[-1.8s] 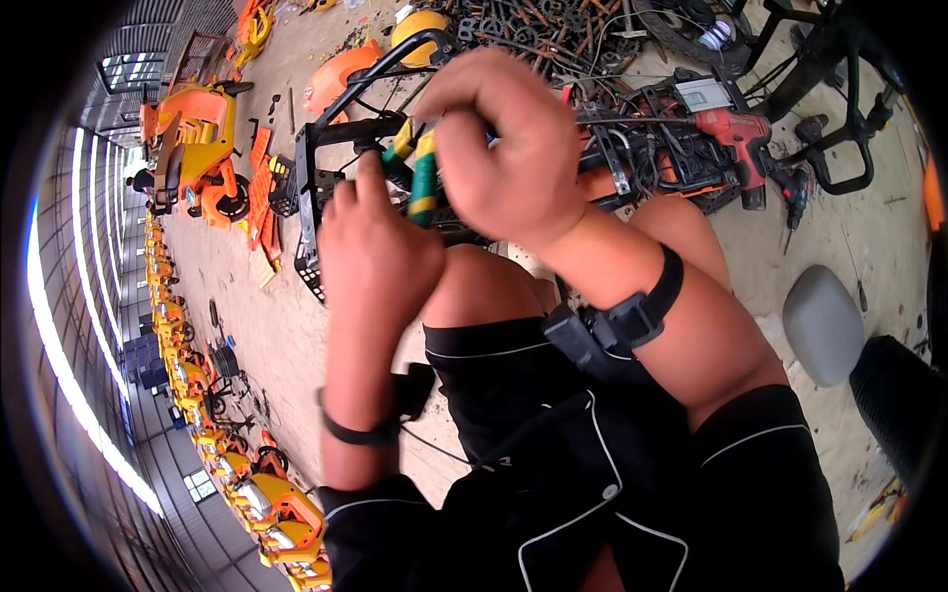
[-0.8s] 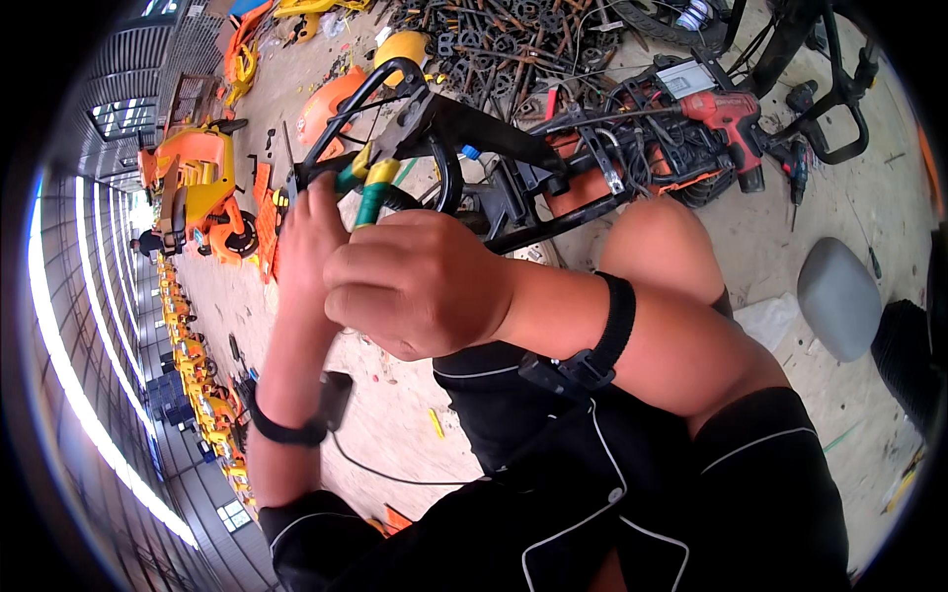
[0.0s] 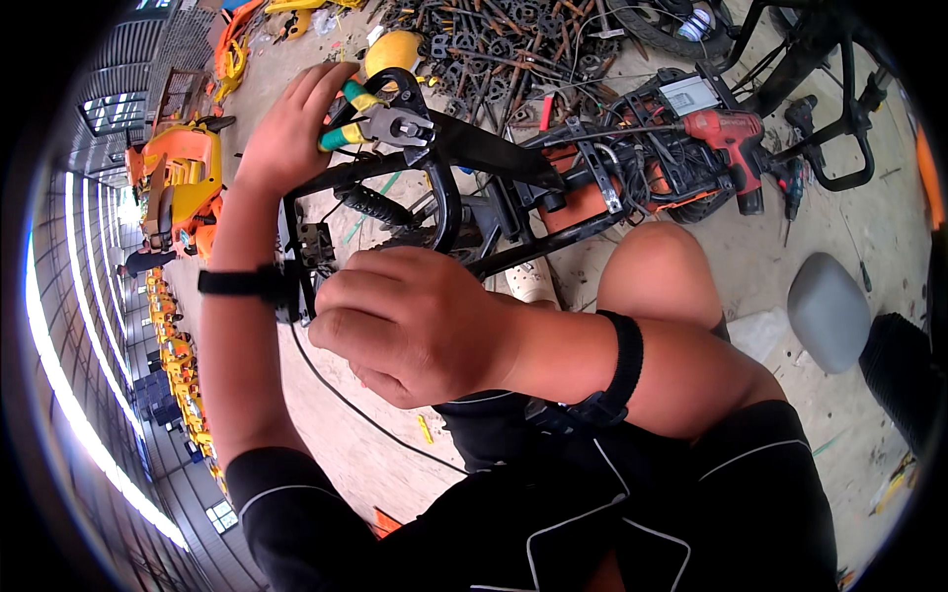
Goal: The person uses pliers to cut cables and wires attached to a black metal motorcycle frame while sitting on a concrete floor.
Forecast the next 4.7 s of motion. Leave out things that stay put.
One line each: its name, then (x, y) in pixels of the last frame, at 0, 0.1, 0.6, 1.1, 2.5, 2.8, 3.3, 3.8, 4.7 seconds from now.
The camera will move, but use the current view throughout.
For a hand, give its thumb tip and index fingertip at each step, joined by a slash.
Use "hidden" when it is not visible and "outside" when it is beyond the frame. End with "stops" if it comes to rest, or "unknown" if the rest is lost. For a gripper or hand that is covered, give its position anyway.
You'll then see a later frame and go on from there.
pliers with green and yellow handles: (360, 117) (365, 110) (382, 175) (362, 165) (412, 117) (409, 123) (402, 229) (410, 152) (424, 233)
left hand: (319, 134)/(349, 67) (326, 123)/(358, 60) (368, 250)/(325, 197) (322, 220)/(315, 148) (350, 180)/(335, 119) (333, 200)/(310, 162) (385, 319)/(345, 307) (346, 269)/(311, 233) (397, 331)/(360, 320)
right hand: (358, 346)/(329, 336) (352, 341)/(332, 330) (362, 350)/(345, 354) (371, 355)/(343, 350) (343, 180)/(340, 135) (339, 210)/(328, 173) (415, 291)/(365, 272) (369, 249)/(341, 217) (427, 299)/(378, 284)

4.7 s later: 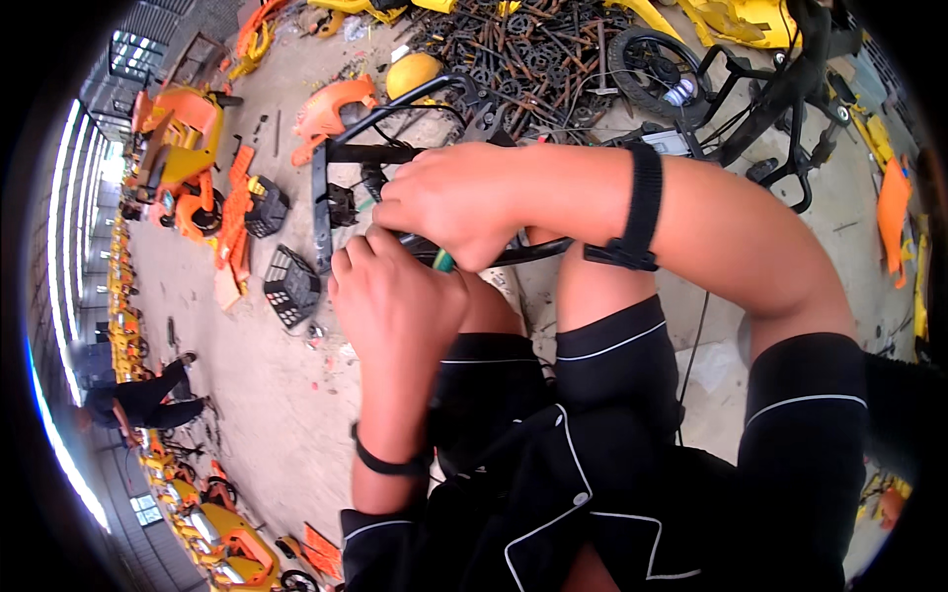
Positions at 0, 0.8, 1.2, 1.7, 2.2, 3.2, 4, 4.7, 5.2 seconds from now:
pliers with green and yellow handles: (462, 185) (447, 120) (460, 109) (464, 111) (469, 190) (436, 140) (403, 150) (395, 159) (451, 54)
left hand: (418, 264)/(388, 247) (348, 165)/(358, 116) (382, 120)/(393, 76) (364, 149)/(359, 117) (453, 272)/(413, 259) (380, 211)/(366, 173) (387, 214)/(370, 204) (383, 201)/(376, 196) (450, 151)/(434, 142)
right hand: (450, 242)/(409, 222) (372, 164)/(373, 124) (386, 125)/(397, 88) (386, 161)/(383, 134) (470, 245)/(419, 233) (388, 210)/(390, 203) (365, 235)/(361, 230) (375, 267)/(382, 260) (526, 96)/(526, 38)

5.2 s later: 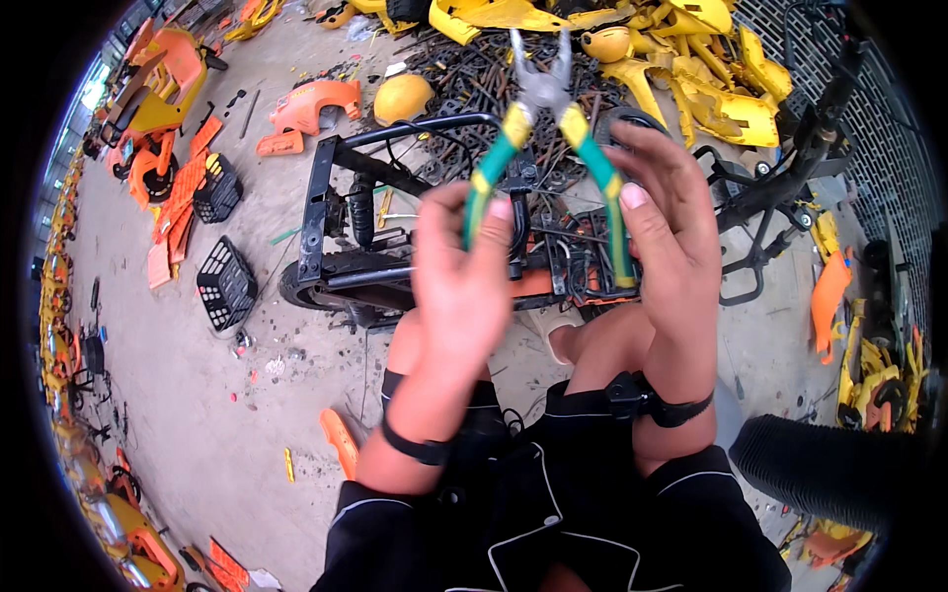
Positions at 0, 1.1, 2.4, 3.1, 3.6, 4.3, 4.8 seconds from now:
pliers with green and yellow handles: (545, 118) (637, 253) (594, 221) (565, 217) (561, 213) (558, 216) (579, 185)
left hand: (500, 209)/(479, 192) (609, 321)/(605, 306) (621, 270)/(621, 228) (586, 258)/(590, 234) (588, 236)/(610, 215) (577, 222)/(603, 206) (600, 168)/(603, 154)
right hand: (617, 195)/(627, 139) (630, 288)/(637, 247) (612, 279)/(651, 217) (582, 299)/(622, 226) (583, 297)/(620, 222) (568, 301)/(605, 223) (636, 244)/(609, 172)

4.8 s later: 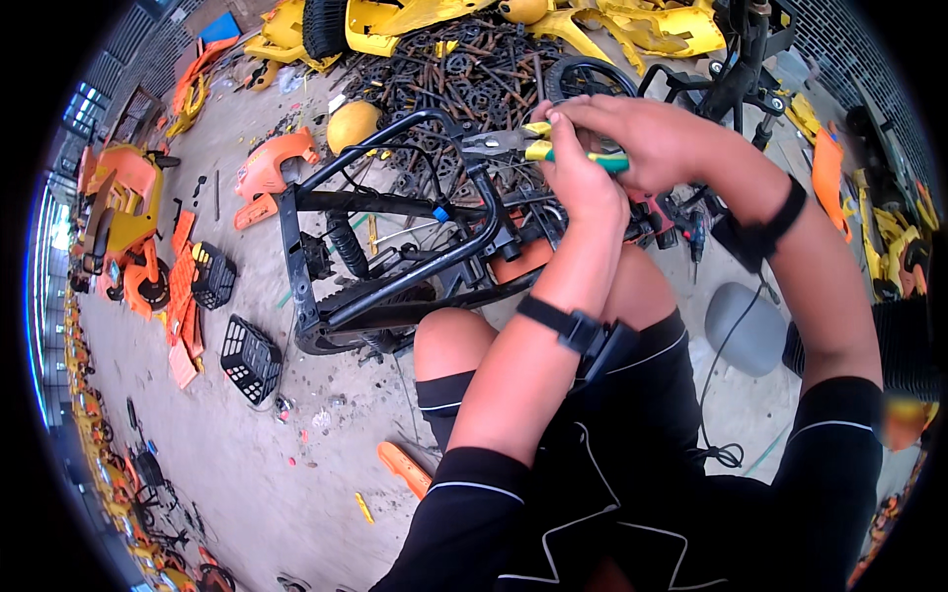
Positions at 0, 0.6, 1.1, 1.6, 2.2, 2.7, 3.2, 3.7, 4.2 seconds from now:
pliers with green and yellow handles: (535, 142) (504, 174) (521, 154) (526, 156) (524, 162) (531, 117) (541, 129) (532, 137) (519, 117)
left hand: (549, 119)/(547, 105) (527, 172)/(554, 177) (551, 129)/(551, 116) (538, 199)/(542, 193) (419, 208)/(412, 229) (419, 226)/(414, 262) stops
right hand: (612, 179)/(558, 119) (524, 249)/(564, 163) (604, 192)/(557, 126) (578, 216)/(565, 137) (572, 214)/(577, 151) (597, 114)/(534, 85) (610, 146)/(552, 98) (603, 168)/(556, 112) (582, 105)/(516, 76)

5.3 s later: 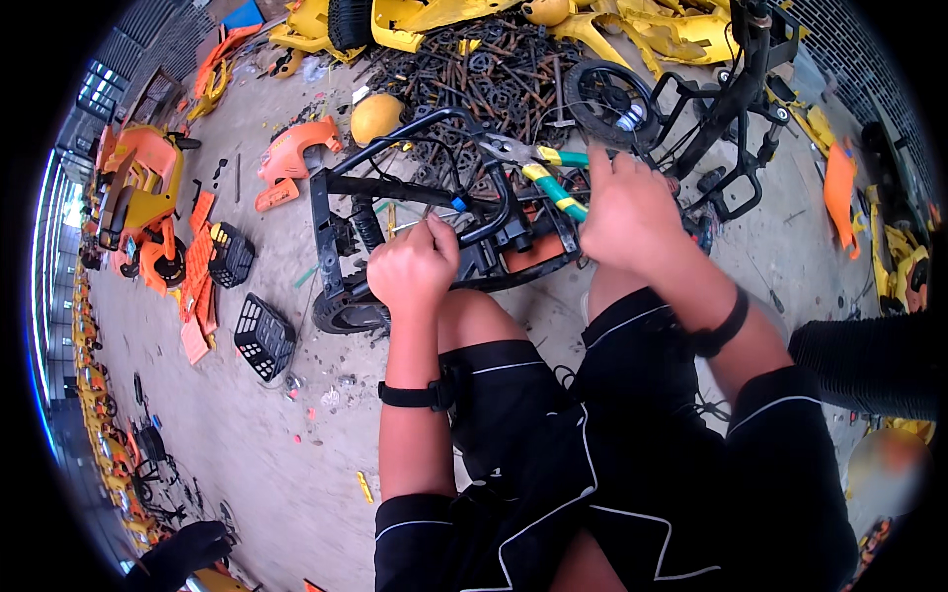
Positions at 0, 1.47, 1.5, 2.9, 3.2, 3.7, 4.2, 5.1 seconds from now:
pliers with green and yellow handles: (541, 163) (542, 162) (548, 158) (550, 116) (541, 161) (542, 150) (542, 138) (541, 123)
right hand: (598, 217)/(602, 152) (591, 226)/(597, 162) (599, 217)/(596, 155) (600, 113)/(546, 82) (592, 220)/(595, 153) (602, 191)/(573, 131) (614, 165)/(571, 111) (597, 126)/(543, 94)

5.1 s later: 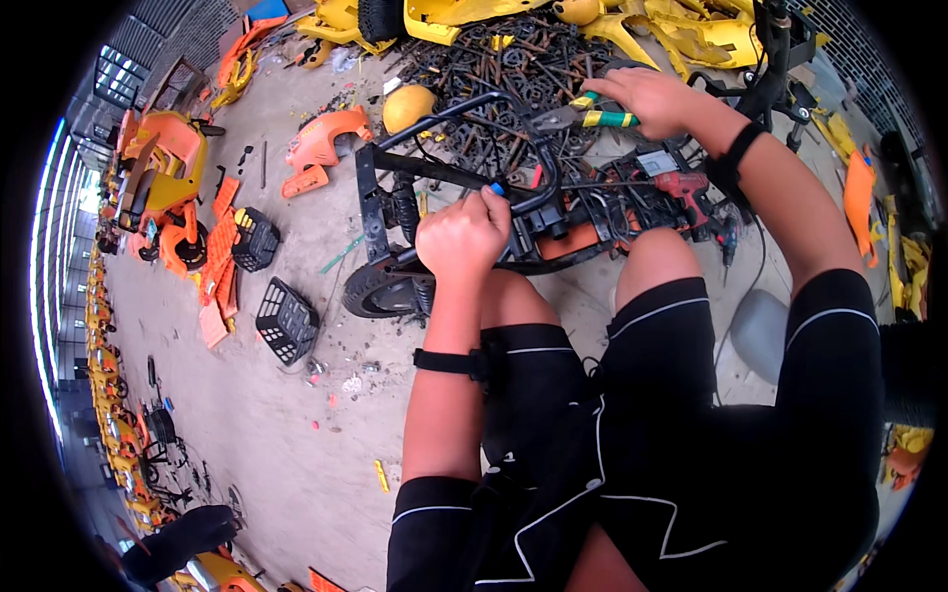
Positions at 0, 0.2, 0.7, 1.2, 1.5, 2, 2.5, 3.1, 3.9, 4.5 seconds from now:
pliers with green and yellow handles: (585, 112) (591, 139) (592, 126) (587, 106) (586, 140) (583, 109) (537, 98) (579, 103) (592, 145) (561, 94)
left hand: (485, 185)/(480, 217) (483, 188)/(479, 219) (486, 189)/(480, 218) (486, 187)/(481, 218) (485, 184)/(478, 215) (484, 192)/(479, 221) (490, 205)/(486, 229) (481, 201)/(479, 228) (486, 190)/(482, 218) (492, 199)/(489, 227)
right hand: (637, 118)/(588, 85) (654, 182)/(627, 118) (656, 151)/(610, 102) (645, 106)/(589, 77) (637, 199)/(627, 132) (638, 109)/(584, 80) (515, 71)/(491, 90) (618, 90)/(564, 70) (645, 194)/(632, 134) (577, 62)/(526, 73)

